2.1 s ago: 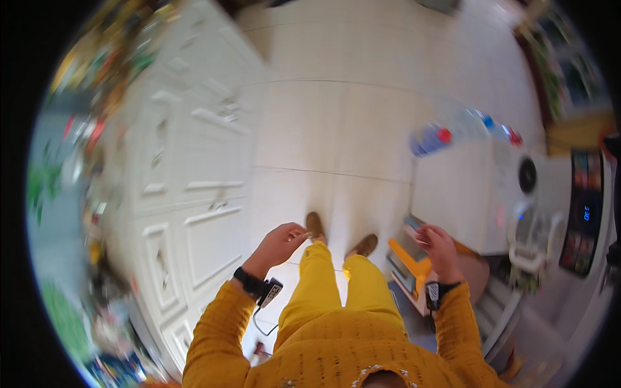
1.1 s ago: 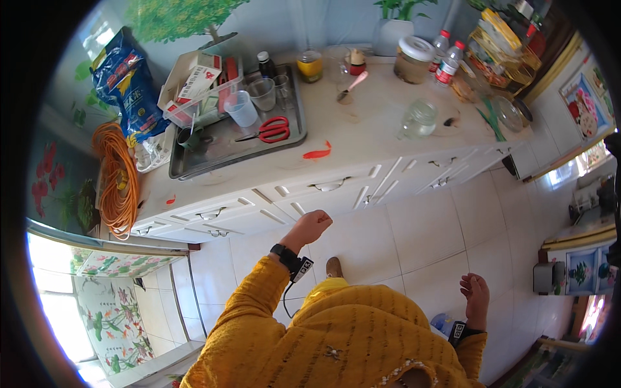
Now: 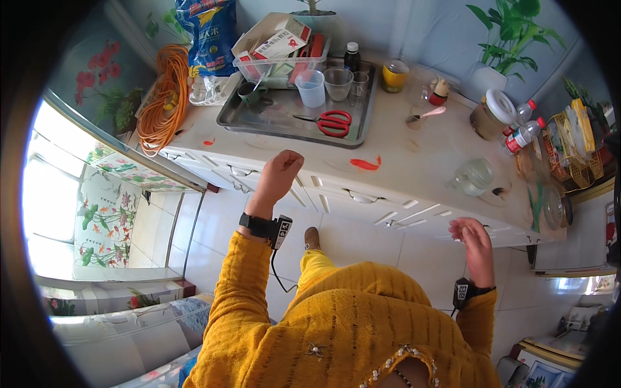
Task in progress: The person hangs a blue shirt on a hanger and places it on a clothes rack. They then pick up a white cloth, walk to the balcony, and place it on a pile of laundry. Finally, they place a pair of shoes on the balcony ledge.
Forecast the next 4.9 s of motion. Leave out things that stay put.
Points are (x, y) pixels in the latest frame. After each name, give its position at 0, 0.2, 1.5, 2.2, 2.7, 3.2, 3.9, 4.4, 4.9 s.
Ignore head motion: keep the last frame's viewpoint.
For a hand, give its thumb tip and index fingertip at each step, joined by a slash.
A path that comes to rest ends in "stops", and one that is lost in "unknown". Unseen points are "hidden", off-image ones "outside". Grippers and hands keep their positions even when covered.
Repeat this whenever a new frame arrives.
red-handled scissors: (328, 122) (328, 122) (289, 208) (276, 190) hidden hidden (268, 215) (333, 197) (468, 291)
white drawer with knife set: (241, 171) (241, 171) (236, 213) (230, 189) (245, 172) (247, 185) (221, 204) (243, 177) (340, 197)
left hand: (300, 161)/(300, 160) (281, 163)/(283, 163) (250, 237)/(246, 220) (253, 226)/(251, 202) (264, 203)/(261, 181) (259, 214)/(256, 198) (250, 247)/(250, 228) (255, 212)/(257, 197) (317, 228)/(323, 216)
right hand: (466, 228)/(458, 222) (411, 181)/(406, 175) (292, 210)/(296, 203) (306, 205)/(305, 195) (358, 242)/(362, 232) (362, 245)/(361, 234) (277, 215)/(282, 211) (354, 227)/(355, 231) (458, 310)/(452, 309)

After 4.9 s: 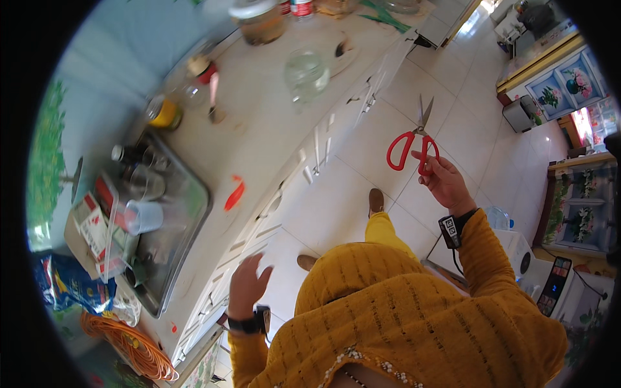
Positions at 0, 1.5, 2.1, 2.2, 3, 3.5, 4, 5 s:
red-handled scissors: (417, 141) (395, 85) hidden hidden hidden hidden hidden hidden
white drawer with packets and boxes: (369, 85) (393, 115) (356, 94) (357, 94) (358, 94) (358, 94) (358, 94) hidden
white drawer with charger and cables: (272, 205) (272, 205) (272, 205) (272, 205) (272, 209) (302, 243) (280, 216) (267, 210)
left hand: (269, 269)/(260, 256) (398, 166)/(385, 141) (352, 122)/(339, 106) (352, 121)/(339, 107) (301, 226)/(280, 212) (325, 259)/(312, 235) (298, 234)/(290, 216) (214, 300)/(207, 292)
right hand: (433, 159)/(427, 166) (409, 85)/(402, 84) (423, 95)/(418, 98) (418, 99)/(413, 102) (378, 149)/(373, 149) (357, 178)/(353, 177) (369, 169)/(365, 168) (258, 155)/(252, 156)

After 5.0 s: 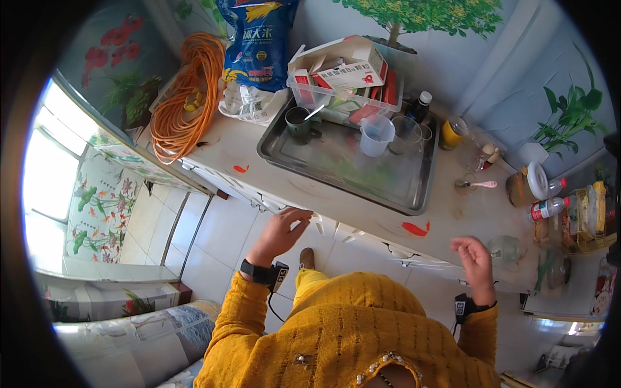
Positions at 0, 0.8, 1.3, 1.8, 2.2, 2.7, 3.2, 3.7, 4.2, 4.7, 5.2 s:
white and red medicine box: (344, 68) (356, 69) (345, 55) (325, 59) stops
translucent plastic measuring cup: (376, 135) (376, 135) (376, 135) (376, 135) (376, 135) (374, 142) (332, 213) (253, 242) (280, 251) (256, 220) (248, 177)
white cabinet door: (233, 189) (233, 189) (233, 189) (233, 189) (233, 189) (233, 189) (233, 189) (233, 189) (234, 193) (219, 213) (219, 210)
left hand: (306, 223)/(311, 214) (254, 173)/(258, 166) (256, 169)/(262, 165) (252, 173)/(257, 171) (285, 162)/(291, 158) (362, 155)/(364, 146) (314, 234)/(312, 222) (235, 250)/(241, 235) (260, 216)/(259, 211) (241, 253)/(239, 249) (229, 249)/(230, 243)
right hand: (458, 246)/(455, 240) (385, 79)/(401, 61) (355, 75)/(381, 80) (401, 182)/(402, 175) (406, 218)/(409, 214) (407, 249)/(410, 244) (390, 233)/(388, 210) (267, 229)/(266, 225) (284, 262)/(285, 259) (257, 231)/(259, 231) (248, 184)/(250, 183)

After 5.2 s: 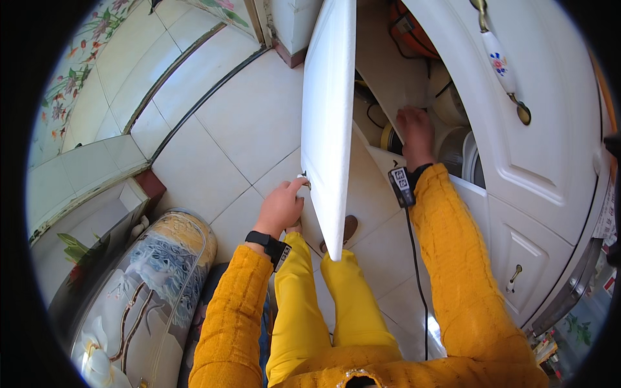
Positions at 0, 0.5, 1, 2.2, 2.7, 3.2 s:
white cabinet door: (328, 121) (348, 119) (392, 111) (441, 147) stops
left hand: (300, 197)/(303, 183) (324, 196)/(333, 183) (410, 182)/(404, 164) (352, 240)/(346, 217) (440, 285)/(441, 266) (451, 340)/(455, 327)
right hand: (406, 109)/(405, 108) (413, 155)/(412, 143) (409, 256)/(406, 249) (445, 356)/(449, 350) (457, 380)/(457, 375) outside

